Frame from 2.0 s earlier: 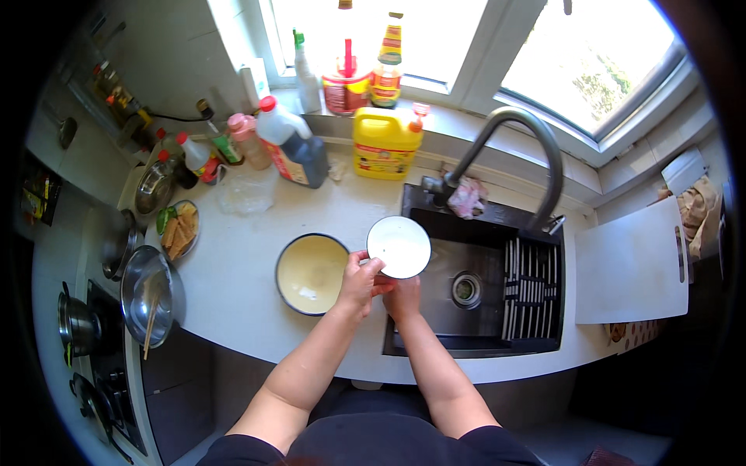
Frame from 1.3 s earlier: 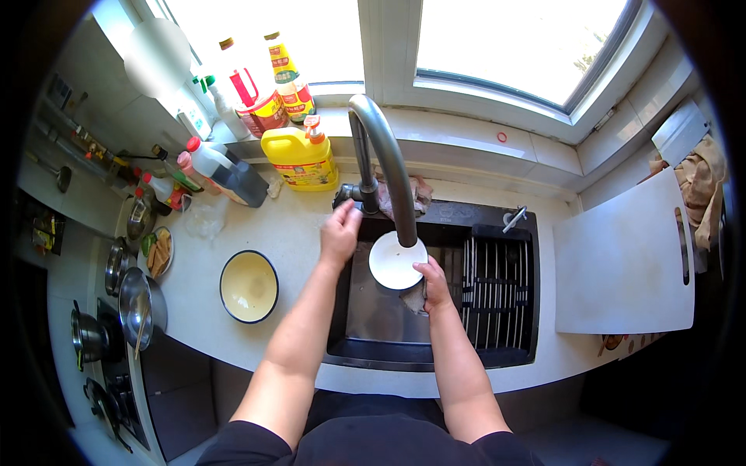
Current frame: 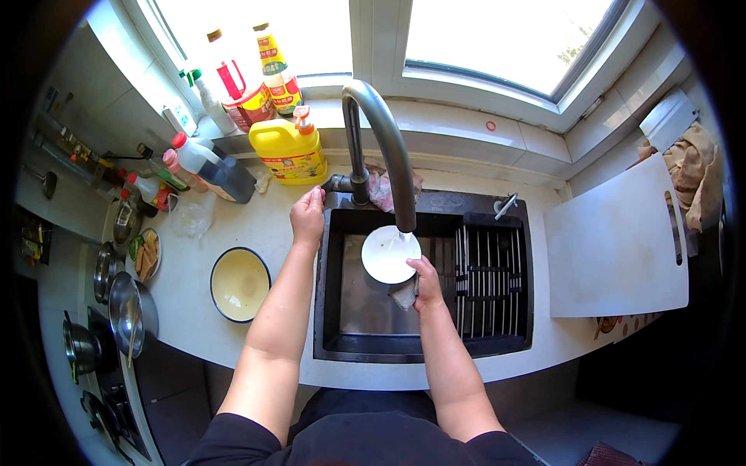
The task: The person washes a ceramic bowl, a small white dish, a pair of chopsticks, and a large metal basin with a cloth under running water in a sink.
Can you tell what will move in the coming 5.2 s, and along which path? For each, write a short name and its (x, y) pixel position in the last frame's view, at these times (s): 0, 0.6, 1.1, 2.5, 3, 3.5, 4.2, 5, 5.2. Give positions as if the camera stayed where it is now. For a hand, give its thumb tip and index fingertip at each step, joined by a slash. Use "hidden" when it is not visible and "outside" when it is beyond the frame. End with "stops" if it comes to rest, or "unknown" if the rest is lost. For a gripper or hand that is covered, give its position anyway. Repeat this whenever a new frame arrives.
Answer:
small white ceramic bowl: hidden (389, 270) (386, 279) (391, 262) (392, 265) (385, 255) (345, 235) (380, 280) (386, 273)
gray dishcloth: hidden (402, 269) (380, 291) (419, 278) (411, 286) (400, 263) (405, 261) (469, 262) (485, 289)
left hand: (317, 190)/(322, 188) (373, 259)/(370, 254) (376, 280)/(370, 270) (382, 265)/(387, 258) (375, 265)/(385, 261) (382, 258)/(385, 257) (344, 212)/(312, 192) (383, 272)/(365, 255) (385, 287)/(380, 271)

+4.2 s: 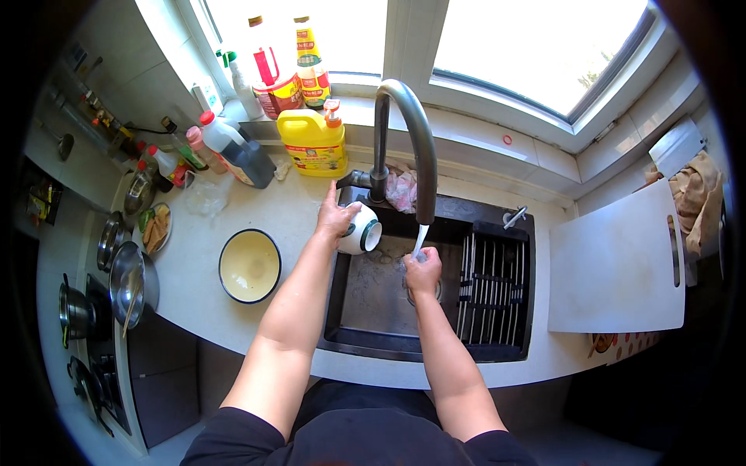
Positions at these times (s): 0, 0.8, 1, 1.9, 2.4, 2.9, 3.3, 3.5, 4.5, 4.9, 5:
small white ceramic bowl: (359, 228) (388, 276) (394, 270) (346, 260) (257, 259) (254, 263) (245, 265) stops
gray dishcloth: (414, 261) (476, 269) (488, 296) stops
large metal basin: (132, 283) (132, 283) (132, 283) (132, 283) (132, 283) (132, 283) (131, 284) (127, 287) (398, 279) stops
left hand: (360, 206)/(331, 184) (392, 269)/(376, 251) (392, 283)/(389, 268) (301, 288)/(284, 261) (239, 266)/(243, 269) (191, 273)/(197, 275) (142, 310)/(155, 309) (147, 314)/(152, 312) (375, 336)/(354, 317) (375, 316)/(364, 315) (371, 312)/(362, 307)
right hand: (406, 256)/(417, 255) (466, 269)/(479, 266) (459, 274)/(474, 263) (347, 277)/(363, 242) (278, 260)/(288, 261) (269, 258)/(275, 241) (150, 294)/(163, 284) (150, 298)/(158, 292) (421, 321)/(422, 312) (413, 307)/(416, 305) (415, 304)/(421, 304)

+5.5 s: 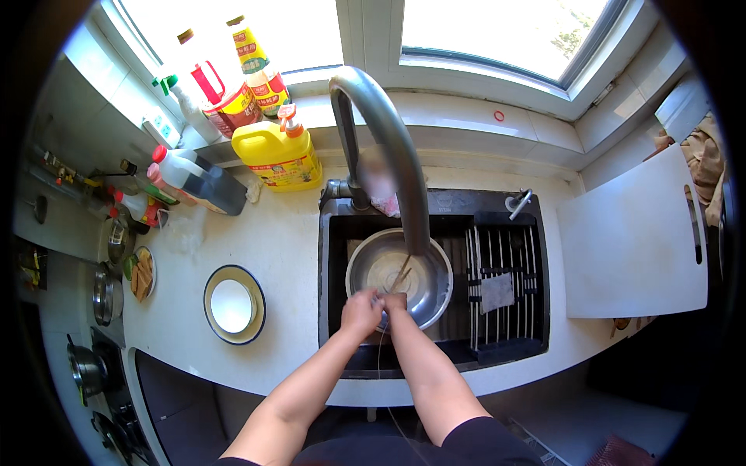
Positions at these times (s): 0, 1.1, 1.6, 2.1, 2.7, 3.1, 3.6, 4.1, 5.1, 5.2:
gray dishcloth: (497, 291) (497, 291) (493, 289) (409, 290) (417, 268) (416, 272) (398, 280) (413, 266) (390, 294) (392, 286)
pair of wooden chopsticks: (399, 276) (398, 286) (406, 271) (408, 290) (403, 301) (402, 302) (391, 290) (391, 298) (388, 287) (390, 287)
left hand: (381, 300)/(373, 290) (398, 274)/(403, 291) (399, 285)/(403, 289) (398, 308)/(397, 321) (395, 317)/(390, 327) (394, 319)/(387, 326) (382, 306)/(390, 320) (375, 317)/(376, 324) (379, 300)/(388, 314) (379, 301)/(388, 313)
right hand: (379, 294)/(395, 297) (401, 269)/(389, 278) (487, 296)/(496, 287) (405, 288)/(404, 291) (407, 269)/(411, 271) (410, 269)/(411, 276) (392, 280)/(392, 277) (405, 264)/(405, 259) (388, 285)/(392, 282) (385, 289)/(389, 283)

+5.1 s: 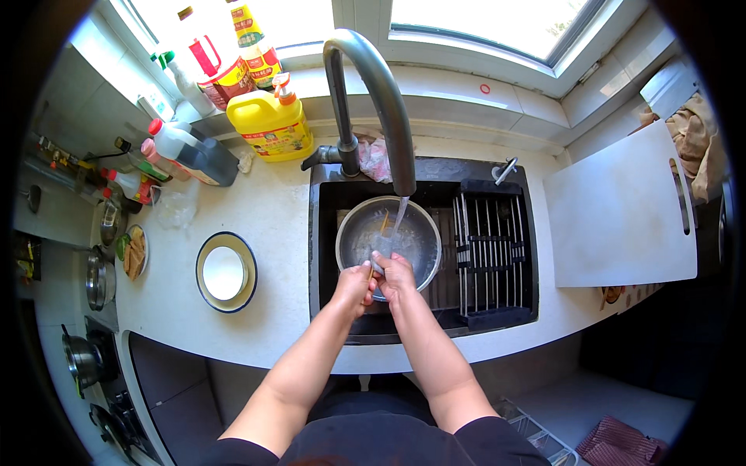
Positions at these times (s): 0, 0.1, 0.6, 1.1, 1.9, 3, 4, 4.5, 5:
gray dishcloth: (380, 259) (382, 250) (409, 224) (382, 249) (386, 243) (384, 271) (395, 263) (394, 265) (396, 274)
pair of wooden chopsticks: (378, 249) (380, 250) (386, 266) (380, 253) (378, 241) (371, 240) (235, 269) stops
left hand: (369, 264)/(378, 277) (369, 264)/(378, 277) (371, 288)/(373, 296) (369, 264)/(377, 280) (369, 265)/(373, 284) (371, 241)/(377, 238) (276, 287)/(250, 270) (362, 290)/(355, 287) (369, 287)/(370, 283)
right hand: (378, 250)/(382, 248) (375, 254)/(379, 249) (403, 226)/(404, 233) (376, 247)/(375, 250) (378, 241)/(375, 243) (379, 279)/(374, 273) (395, 284)/(395, 269) (394, 278)/(393, 277) (400, 279)/(396, 275)

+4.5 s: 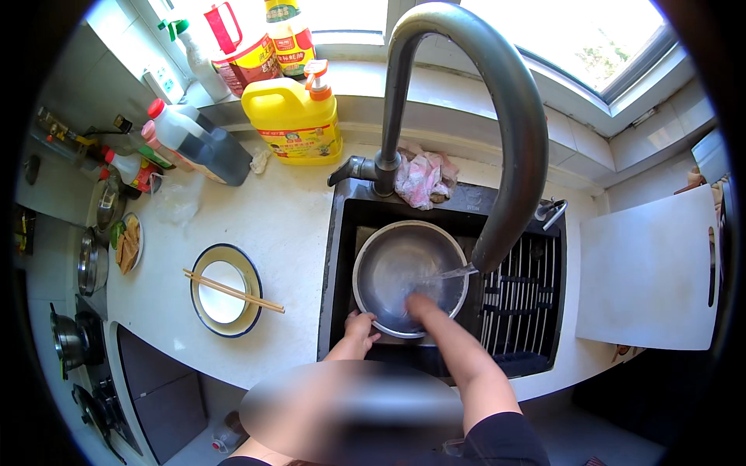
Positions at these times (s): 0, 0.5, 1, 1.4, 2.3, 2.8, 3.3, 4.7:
gray dishcloth: (410, 292) (411, 302) (385, 234) (412, 302) (459, 260) (404, 278) (382, 270) (374, 266)
large metal basin: (410, 278) (408, 278) (412, 278) (412, 281) (404, 281) (407, 283) (408, 285) (408, 294)
left hand: (373, 316)/(365, 311) (380, 313)/(381, 308) (380, 318)/(379, 310) (375, 304)/(380, 301) (361, 293)/(367, 300) (368, 308)/(367, 306) (368, 309)/(365, 307) (372, 321)/(374, 309)
right hand: (407, 305)/(405, 303) (413, 306)/(409, 300) (382, 240)/(385, 234) (405, 313)/(406, 307) (453, 289)/(454, 282) (406, 294)/(395, 276) (389, 293)/(380, 282) (368, 272)/(375, 260)

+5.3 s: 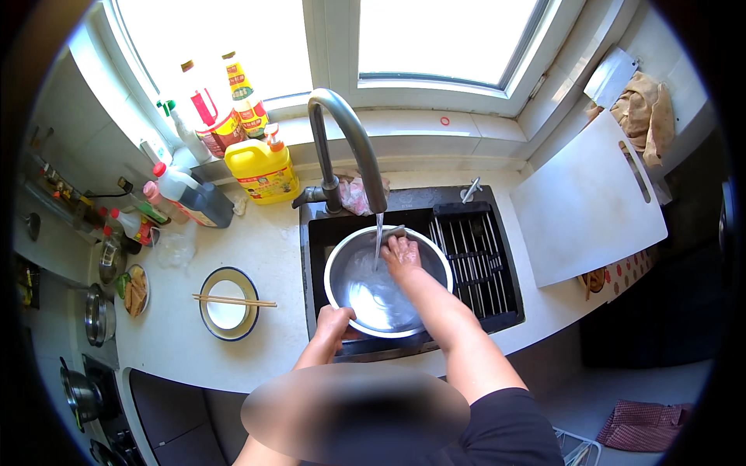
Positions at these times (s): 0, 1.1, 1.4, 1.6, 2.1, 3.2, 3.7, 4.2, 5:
gray dishcloth: (393, 234) (408, 223) (380, 246) (406, 232) (394, 271) (382, 286) (382, 263) (384, 269) (403, 251)
large metal basin: (388, 281) (384, 289) (371, 278) (381, 277) (369, 261) (361, 277) (373, 283) (364, 272) (365, 285)
left hand: (353, 314)/(355, 312) (355, 264)/(343, 286) (343, 262)/(340, 288) (330, 275)/(329, 301) (321, 260)/(344, 274) (305, 275)/(330, 275) (311, 276)/(335, 278) (312, 270)/(334, 276) (303, 282)/(326, 281)
right hand: (390, 259)/(388, 252) (414, 231)/(412, 223) (366, 273)/(371, 249) (398, 232)/(390, 233) (388, 285)/(399, 266) (386, 297)/(386, 277) (378, 283)/(379, 258) (370, 295)/(372, 269) (404, 264)/(410, 248)

